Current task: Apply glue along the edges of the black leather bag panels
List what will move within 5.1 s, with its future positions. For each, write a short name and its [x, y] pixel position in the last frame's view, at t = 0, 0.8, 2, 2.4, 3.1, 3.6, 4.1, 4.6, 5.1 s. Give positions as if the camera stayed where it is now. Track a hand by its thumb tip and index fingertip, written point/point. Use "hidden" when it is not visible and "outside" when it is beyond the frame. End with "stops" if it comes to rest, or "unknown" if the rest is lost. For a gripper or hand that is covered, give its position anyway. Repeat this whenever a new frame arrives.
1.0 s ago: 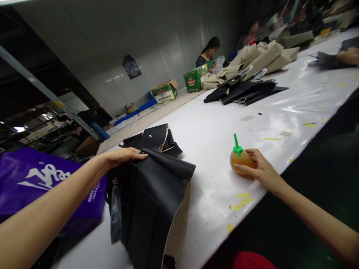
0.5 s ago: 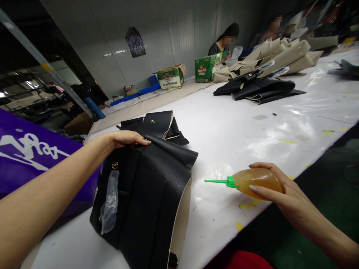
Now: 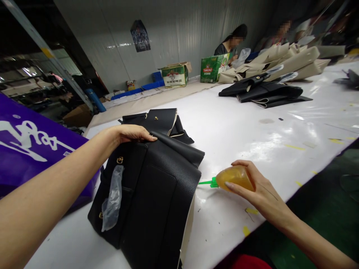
amber glue squeeze bottle with green nozzle: [233, 180] [226, 186] [227, 204] [228, 197] [227, 183] [225, 194] [226, 217] [224, 209] [227, 221]
black leather bag body with gold clasps: [149, 200] [147, 199] [146, 200] [146, 199] [145, 200] [144, 204] [141, 203] stops
left hand: [159, 141]/[153, 147] [158, 141]/[155, 147] [157, 141]/[153, 146] [157, 141]/[152, 146] [156, 141]/[150, 145] [155, 142]/[149, 146] [153, 142]/[147, 145] [153, 141]/[145, 145] [150, 142]/[143, 145]
right hand: [227, 180]/[233, 166] [220, 188]/[225, 174] [223, 202]/[226, 186] [224, 196]/[227, 181] [222, 186]/[228, 174] [221, 197]/[226, 183] [221, 218]/[223, 198] [219, 207]/[222, 191] [222, 227]/[225, 205]

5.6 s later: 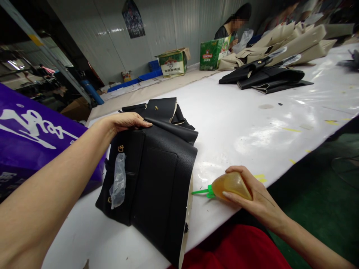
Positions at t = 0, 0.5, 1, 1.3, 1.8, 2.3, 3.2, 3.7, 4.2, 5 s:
amber glue squeeze bottle with green nozzle: [229, 188] [229, 209] [233, 212] [233, 216] [234, 222] [229, 215] [228, 197] [268, 191] [292, 197] [240, 163]
black leather bag body with gold clasps: [148, 182] [149, 181] [149, 182] [148, 182] [147, 184] [147, 184] [147, 184] [139, 167] [134, 157] [128, 188]
left hand: [154, 127]/[147, 130] [153, 127]/[145, 130] [153, 128]/[145, 131] [151, 128]/[143, 130] [150, 129]/[142, 132] [150, 129]/[141, 132] [149, 130]/[140, 132] [121, 111]/[122, 110] [86, 128]/[90, 122] [73, 171]/[70, 148]
right hand: [225, 191]/[229, 176] [224, 207]/[226, 189] [230, 215]/[232, 197] [229, 219]/[232, 200] [229, 222]/[231, 202] [224, 216]/[225, 197] [225, 196]/[227, 182] [274, 180]/[259, 175] [299, 190]/[277, 176] [240, 161]/[244, 151]

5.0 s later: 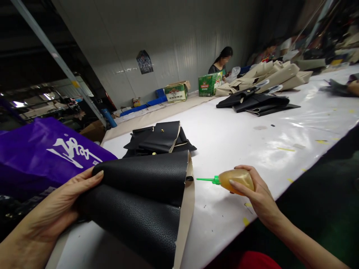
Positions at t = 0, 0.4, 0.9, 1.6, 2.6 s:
amber glue squeeze bottle with green nozzle: [234, 181] [223, 176] [219, 172] stops
right hand: [232, 178]/[237, 170] [219, 177]/[225, 166] [216, 172]/[222, 163] stops

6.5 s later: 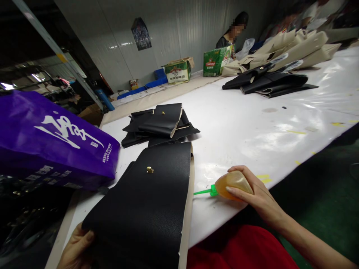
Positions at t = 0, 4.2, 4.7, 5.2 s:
amber glue squeeze bottle with green nozzle: [231, 186] [219, 156] [222, 167] [222, 173]
black leather bag body with gold clasps: [145, 209] hidden hidden [146, 202]
right hand: [229, 186]/[232, 174] [217, 157]/[221, 149] [218, 164]/[222, 157] [219, 173]/[223, 164]

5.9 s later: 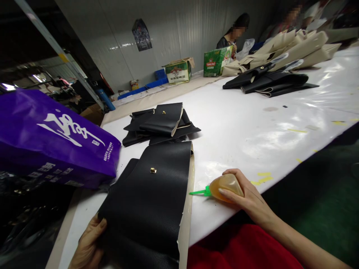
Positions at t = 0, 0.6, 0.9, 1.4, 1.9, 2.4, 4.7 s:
amber glue squeeze bottle with green nozzle: [224, 188] [226, 211] [228, 219] [231, 233] [233, 250] [239, 264] hidden
left hand: [108, 216]/[106, 200] [110, 217]/[108, 212] [110, 219]/[107, 209] [110, 219]/[109, 208] [110, 220]/[108, 209] [111, 219]/[108, 208] [106, 217]/[104, 203]
right hand: [221, 189]/[225, 178] [222, 212]/[225, 196] [223, 219]/[225, 202] [226, 235]/[226, 215] [229, 253]/[228, 231] [234, 262]/[232, 236] unknown

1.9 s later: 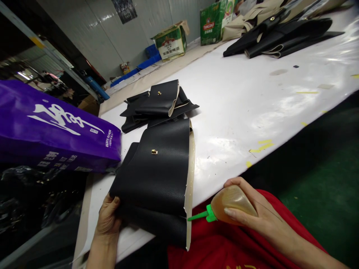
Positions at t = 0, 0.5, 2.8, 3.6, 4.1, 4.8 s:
amber glue squeeze bottle with green nozzle: [230, 206] [235, 216] hidden [234, 189] [238, 184] [228, 189]
left hand: [119, 195]/[117, 187] [120, 194]/[117, 186] [116, 193]/[113, 183] [107, 192]/[104, 181] [107, 191]/[105, 180] [105, 190]/[107, 181]
right hand: [226, 209]/[227, 192] [230, 215]/[230, 196] unknown

